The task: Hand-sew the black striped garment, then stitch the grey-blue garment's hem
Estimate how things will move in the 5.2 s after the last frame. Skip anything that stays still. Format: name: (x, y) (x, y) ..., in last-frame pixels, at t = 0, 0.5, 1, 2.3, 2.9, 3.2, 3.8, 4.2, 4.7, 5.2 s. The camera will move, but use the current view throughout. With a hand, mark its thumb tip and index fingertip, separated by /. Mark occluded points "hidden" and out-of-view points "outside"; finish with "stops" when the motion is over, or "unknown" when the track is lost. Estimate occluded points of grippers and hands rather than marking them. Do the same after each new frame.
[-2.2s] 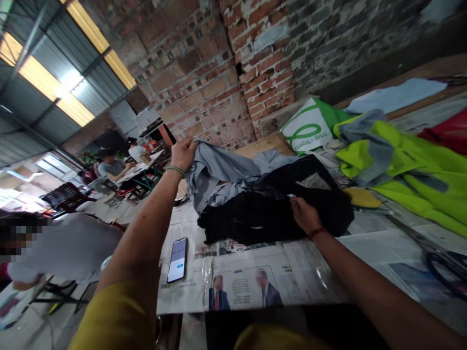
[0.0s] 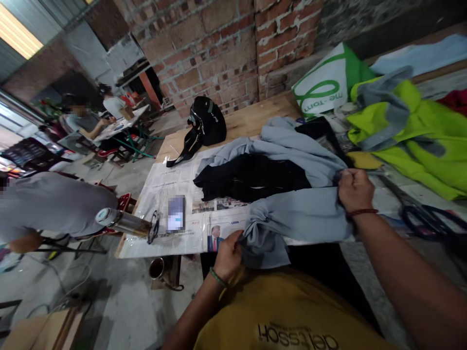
grey-blue garment: (310, 199) (317, 197) (319, 184) (315, 183) (322, 185) (321, 180) (338, 196) stops
left hand: (236, 247)/(244, 231) (209, 236)/(219, 228) (215, 230)/(217, 228) (211, 223)/(212, 234) (213, 227)/(212, 227) (211, 228)/(211, 224) (230, 220)/(234, 213) (258, 221)/(265, 216) stops
right hand: (344, 174)/(342, 173) (340, 170)/(342, 167) (295, 197)/(292, 196) (294, 192)/(293, 191) (296, 192)/(294, 192) (305, 193)/(302, 193) (448, 176)/(437, 168) (404, 150)/(392, 148) (378, 156)/(376, 159) (385, 148)/(382, 152)

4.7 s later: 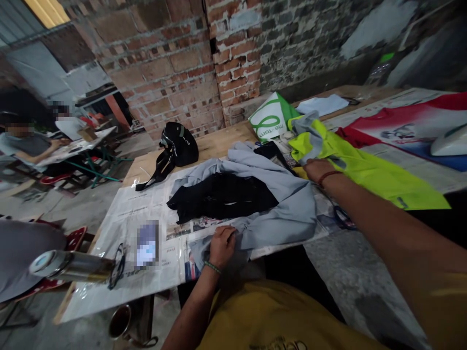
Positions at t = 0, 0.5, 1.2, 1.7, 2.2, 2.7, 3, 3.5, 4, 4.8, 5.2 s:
grey-blue garment: (288, 202) (288, 202) (288, 205) (288, 206) (286, 204) (290, 200) (289, 198) (289, 195) (286, 194) stops
large blue-handled scissors: (339, 211) (339, 211) (339, 209) (344, 218) (350, 229) (339, 245) (297, 254) (275, 263) (274, 263) (252, 258) (252, 257)
left hand: (233, 234)/(237, 230) (233, 234)/(237, 230) (232, 234)/(237, 230) (232, 234)/(236, 227) (235, 231)/(239, 226) (249, 229)/(247, 226) (245, 227)/(248, 228) (240, 225)/(242, 228) (235, 221)/(233, 225) (231, 221)/(230, 223) (230, 221)/(229, 223)
right hand: (310, 171)/(309, 173) (313, 165)/(312, 167) (343, 192)/(340, 189) unknown

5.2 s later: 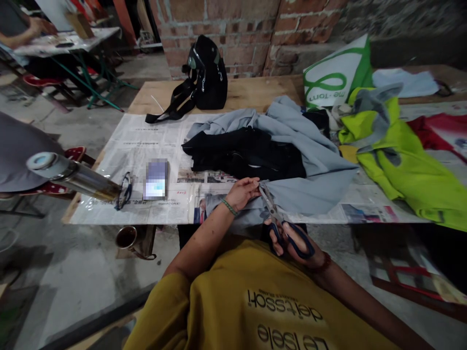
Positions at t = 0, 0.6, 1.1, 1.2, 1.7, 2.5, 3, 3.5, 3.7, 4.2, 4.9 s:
large blue-handled scissors: (280, 223) (284, 210) (364, 219) (369, 222) (370, 200) (360, 193) stops
left hand: (261, 182)/(257, 184) (265, 185)/(261, 187) (255, 177)/(253, 181) (261, 186)/(258, 189) (246, 237)/(240, 239) (229, 245)/(224, 242) (175, 276)/(183, 267) (209, 219)/(209, 222) (215, 204)/(216, 197) (220, 217)/(217, 211) (218, 228)/(220, 229)
right hand: (283, 224)/(269, 224) (289, 210)/(272, 208) (354, 221)/(368, 217) (359, 222)/(378, 221) (369, 205)/(387, 205) (366, 190)/(374, 189) (285, 195)/(284, 186) (281, 199)/(278, 197) (282, 199)/(280, 198) stops

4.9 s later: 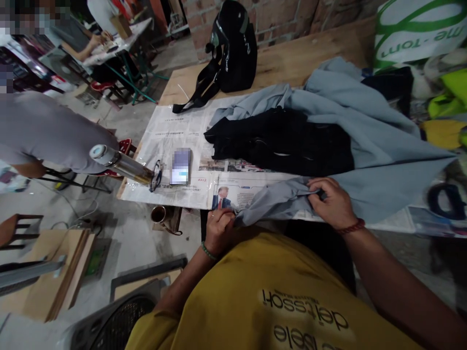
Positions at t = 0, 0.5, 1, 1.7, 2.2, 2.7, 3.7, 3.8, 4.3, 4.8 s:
grey-blue garment: (363, 163) (364, 161) (369, 164) (370, 163) (366, 164) (373, 162) (370, 166) stops
left hand: (233, 218)/(235, 219) (214, 201)/(219, 194) (227, 206)/(231, 203) (218, 188)/(217, 196) (249, 194)/(248, 185) (291, 191)/(291, 193) (282, 201)/(288, 201) (280, 207)/(286, 207) (291, 196)/(291, 196) (292, 199)/(291, 197)
right hand: (313, 192)/(311, 191) (324, 187)/(323, 186) (321, 190)/(320, 186) (309, 190)/(304, 190) (305, 191)/(302, 191) (305, 192)/(302, 186) (309, 195)/(307, 194) stops

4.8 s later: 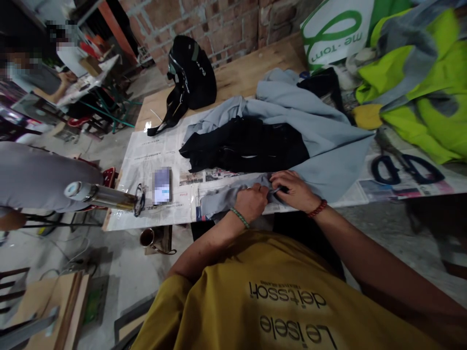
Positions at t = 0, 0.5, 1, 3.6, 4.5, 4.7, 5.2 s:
grey-blue garment: (319, 154) (318, 154) (317, 155) (321, 163) (316, 158) stops
large blue-handled scissors: (398, 163) (398, 163) (398, 163) (413, 193) (379, 222) (337, 224) (299, 234)
left hand: (262, 196)/(262, 194) (242, 194)/(244, 196) (255, 196)/(256, 197) (255, 193)/(260, 195) (255, 195)/(254, 198) (256, 196)/(250, 201) (256, 198)/(254, 202)
right hand: (278, 189)/(274, 190) (277, 189)/(275, 190) (277, 189)/(274, 190) (425, 203)/(444, 194) (379, 224)/(364, 221) (346, 231)/(322, 220) (312, 240)/(290, 236)

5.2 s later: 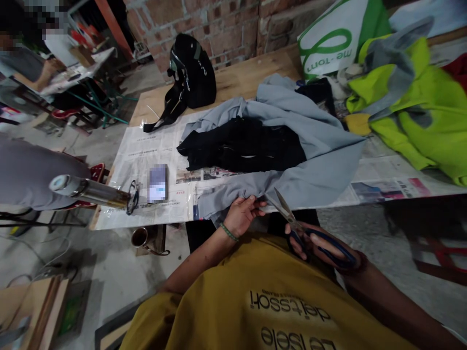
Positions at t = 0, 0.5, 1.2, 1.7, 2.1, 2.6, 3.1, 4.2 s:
large blue-handled scissors: (301, 230) (293, 226) (290, 227) (285, 217) (322, 206) (327, 230) (305, 235) (298, 235)
left hand: (257, 196)/(255, 200) (252, 195)/(254, 199) (259, 200)/(260, 201) (268, 205)/(268, 213) (262, 202)/(261, 205) (260, 201)/(259, 204) (255, 197)/(251, 203) (254, 196)/(252, 202)
right hand: (313, 236)/(290, 233) (301, 234)/(282, 232) (296, 234)/(281, 231) (287, 219)/(272, 216) (316, 213)/(310, 202) (325, 232)/(312, 221) (303, 241)/(292, 235) (301, 242)/(288, 237)

